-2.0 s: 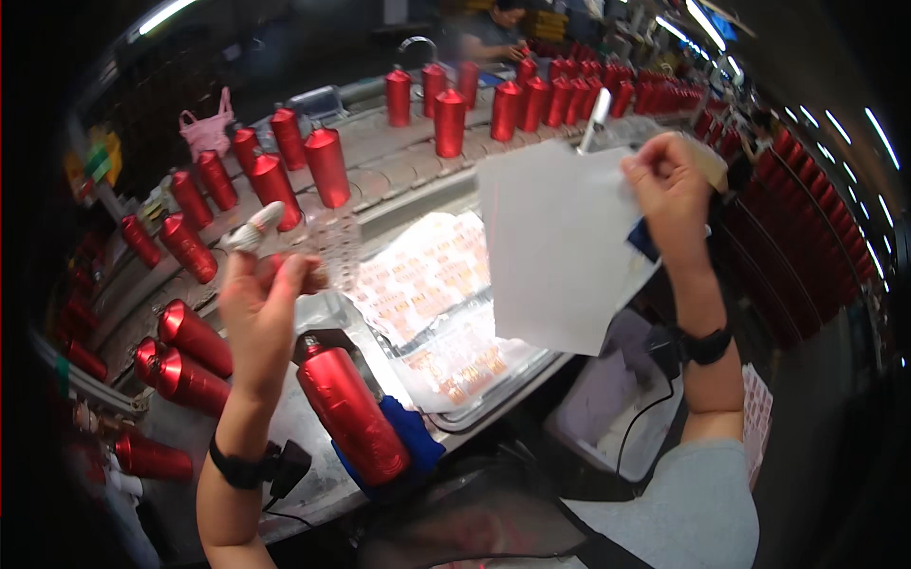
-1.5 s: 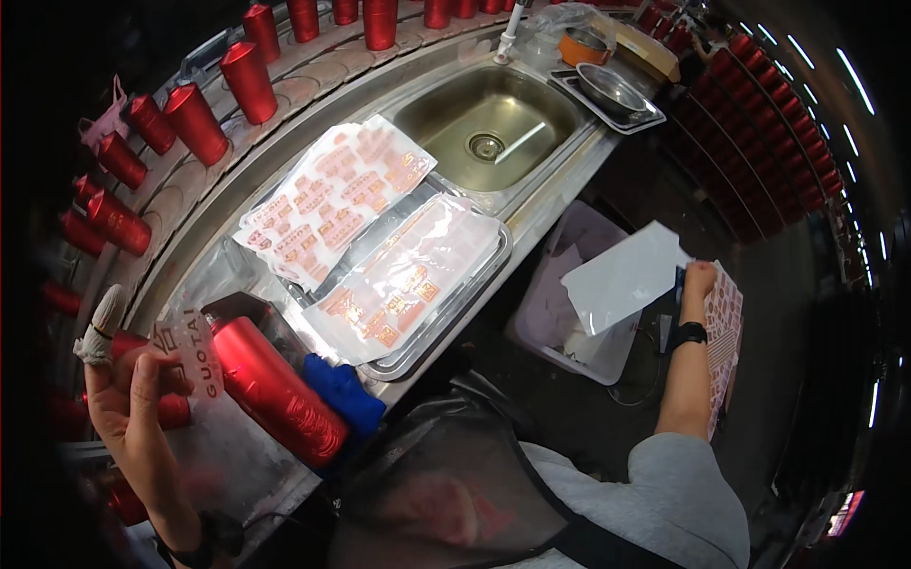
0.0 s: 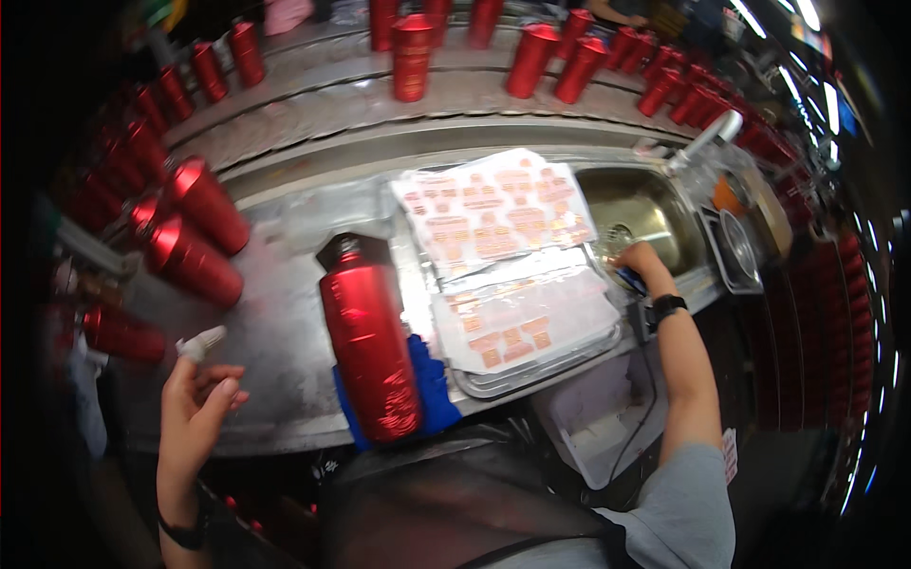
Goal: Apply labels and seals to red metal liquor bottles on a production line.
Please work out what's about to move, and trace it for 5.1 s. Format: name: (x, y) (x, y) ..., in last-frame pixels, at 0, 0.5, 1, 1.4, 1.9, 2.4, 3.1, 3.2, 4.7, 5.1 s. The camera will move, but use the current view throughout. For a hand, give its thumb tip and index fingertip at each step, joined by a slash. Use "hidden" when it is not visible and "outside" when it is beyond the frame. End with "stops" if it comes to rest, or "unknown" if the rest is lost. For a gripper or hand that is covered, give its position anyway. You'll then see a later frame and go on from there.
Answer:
large gold GUOTAI decal: (609, 256) (589, 261) (334, 330) (362, 323) (369, 323) (362, 323) (366, 324) (365, 323) (350, 323) (348, 325)
blue squeegee card: (631, 280) (628, 305) (580, 320) (528, 335) (444, 355) hidden hidden hidden hidden hidden
left hand: (228, 383)/(215, 334) (364, 383)/(324, 308) (386, 395)/(314, 317) (347, 331)/(325, 287) (331, 327)/(324, 290) (355, 341)/(323, 293) (353, 346)/(323, 294) (353, 346)/(323, 294) (347, 347)/(320, 295) (341, 342)/(317, 293)
right hand: (605, 261)/(619, 257) (601, 257)/(599, 256) (357, 331)/(342, 300) (373, 325)/(366, 287) (403, 295)/(403, 269) (356, 288)/(376, 261) (377, 344)/(396, 278) (378, 342)/(396, 278) (340, 291)/(366, 268) (346, 287)/(368, 269)

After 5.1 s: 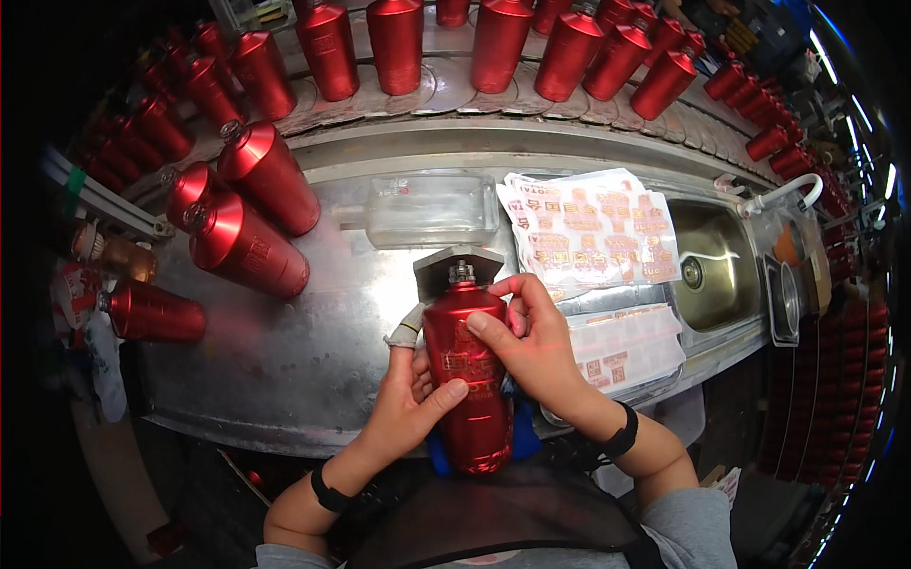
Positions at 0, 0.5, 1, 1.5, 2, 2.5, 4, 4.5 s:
left hand: (463, 382)/(423, 309) (453, 334)/(433, 285) (450, 322)/(437, 282) (441, 338)/(424, 292) (450, 348)/(422, 291) (461, 357)/(423, 291) (467, 383)/(422, 311) (485, 390)/(440, 327)
right hand: (474, 318)/(496, 295) (483, 323)/(490, 294) (471, 327)/(488, 295) (487, 338)/(494, 293) (480, 349)/(494, 288) (478, 363)/(496, 290) (498, 368)/(506, 300) (491, 384)/(513, 297)

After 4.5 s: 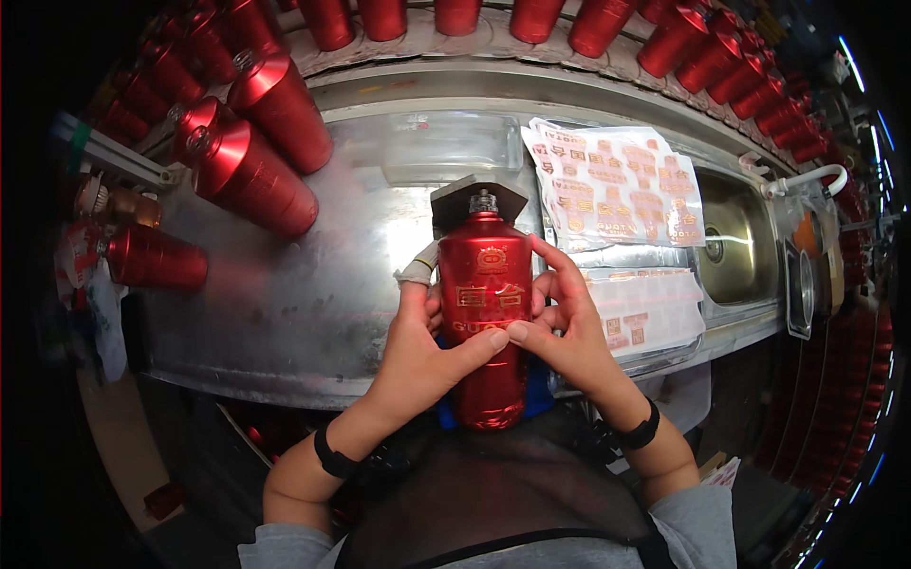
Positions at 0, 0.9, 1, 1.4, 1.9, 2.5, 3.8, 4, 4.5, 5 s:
blue squeegee card: hidden hidden hidden hidden hidden hidden hidden (574, 290) (558, 290) (542, 303)
left hand: (500, 334)/(453, 266) (475, 321)/(445, 246) (479, 327)/(447, 250) (473, 328)/(443, 254) (471, 324)/(442, 253) (465, 323)/(443, 254) (491, 333)/(446, 259) (494, 332)/(446, 255) (488, 341)/(449, 271) (485, 336)/(444, 254)
right hand: (506, 330)/(533, 238) (522, 317)/(538, 237) (516, 320)/(538, 241) (509, 324)/(527, 246) (510, 316)/(524, 243) (507, 322)/(526, 243) (528, 294)/(525, 246) (596, 250)/(565, 240) (551, 294)/(570, 249) (531, 311)/(539, 269)

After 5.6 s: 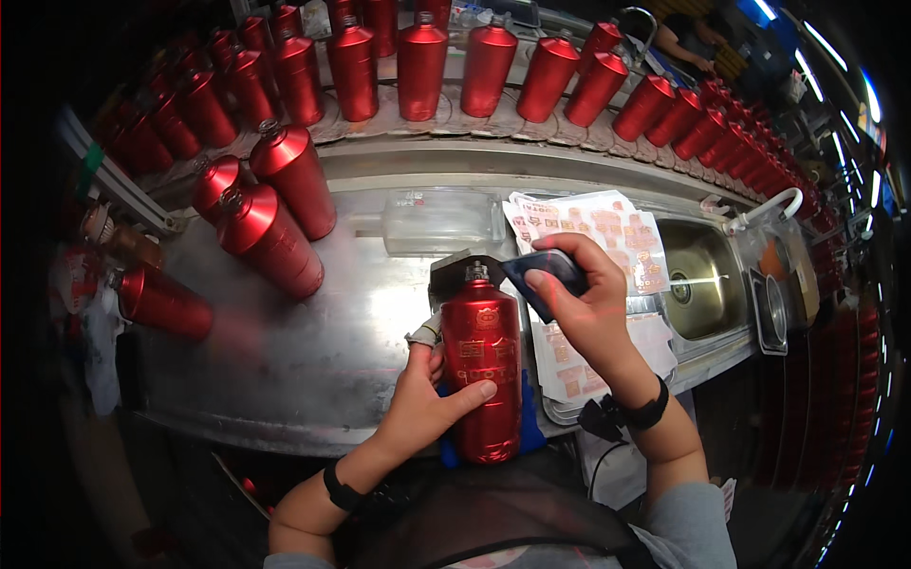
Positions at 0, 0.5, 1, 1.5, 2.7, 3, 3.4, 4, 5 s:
red metal liquor bottle: (483, 370) (474, 367) (465, 363) (463, 360) (445, 358) (436, 349) (439, 343) stops
large gold GUOTAI decal: (485, 350) (477, 346) (469, 342) (467, 335) (451, 330) (438, 325) stops
blue squeegee card: (544, 277) (529, 351) (520, 325) (479, 365) (444, 365) (474, 354) (487, 354) (510, 337) (510, 344)
left hand: (492, 386)/(451, 319) (465, 311)/(440, 273) (458, 314)/(430, 278) (439, 346)/(415, 299) (406, 343)/(398, 307) (423, 343)/(406, 297) (427, 340)/(408, 295) (432, 341)/(412, 294) (451, 368)/(450, 335)
right hand: (534, 276)/(538, 251) (503, 300)/(514, 294) (503, 283)/(507, 278) (499, 384)/(481, 372) (466, 401)/(438, 381) (469, 353)/(484, 335) (488, 342)/(505, 329) (502, 318)/(517, 310) (505, 325)/(522, 315)

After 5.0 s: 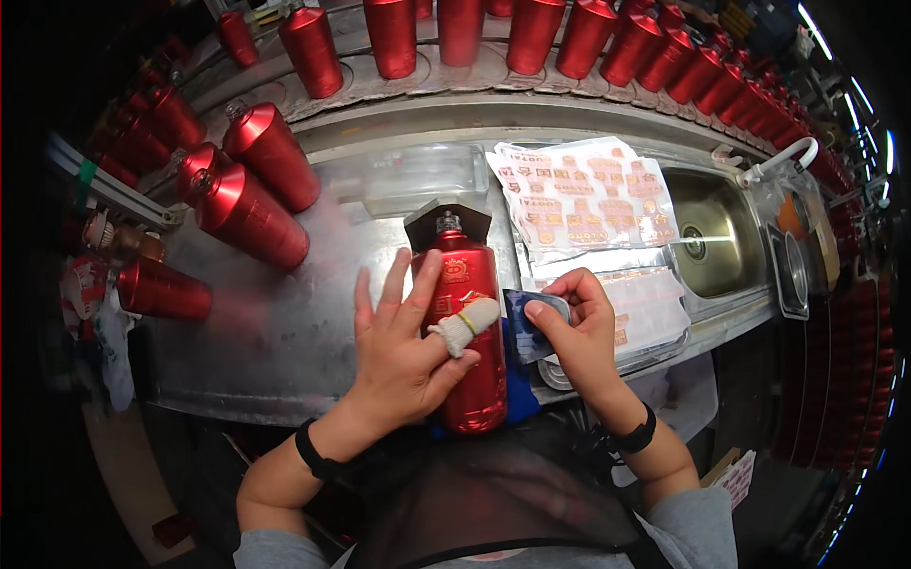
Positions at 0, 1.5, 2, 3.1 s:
red metal liquor bottle: (463, 331) (446, 334) (449, 333) (444, 328)
blue squeegee card: (535, 323) (498, 320) (474, 388) (475, 370)
left hand: (471, 356)/(468, 317) (445, 412)/(403, 306) (466, 430)/(415, 322) (453, 427)/(429, 322)
right hand: (529, 303)/(547, 290) (498, 334)/(500, 315) (481, 378)/(462, 359) (471, 378)/(473, 361)

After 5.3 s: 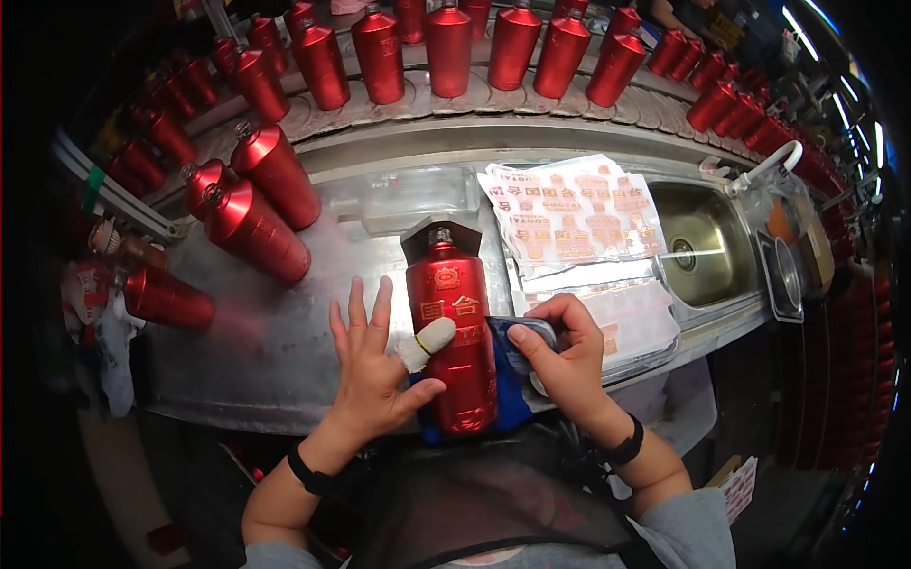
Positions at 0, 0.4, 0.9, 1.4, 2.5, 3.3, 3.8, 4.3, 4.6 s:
blue squeegee card: (521, 343) (523, 347) (482, 312) (479, 350) (612, 346) (618, 318) hidden hidden hidden
small square seal decal: hidden hidden hidden hidden (569, 312) (585, 277) (541, 316) (473, 371) (470, 370)
left hand: (451, 385)/(438, 328) (458, 341)/(448, 282) (453, 389)/(453, 338) (432, 372)/(410, 307) (448, 368)/(420, 310) (451, 365)/(422, 304) (435, 373)/(407, 304) (475, 392)/(419, 310) (459, 385)/(415, 310)
right hand: (517, 329)/(533, 322) (513, 344)/(531, 336) (487, 322)/(494, 306) (493, 380)/(487, 369) (584, 319)/(602, 300) (593, 281)/(595, 278) (504, 400)/(499, 382) (494, 369)/(508, 347) (482, 401)/(512, 376)

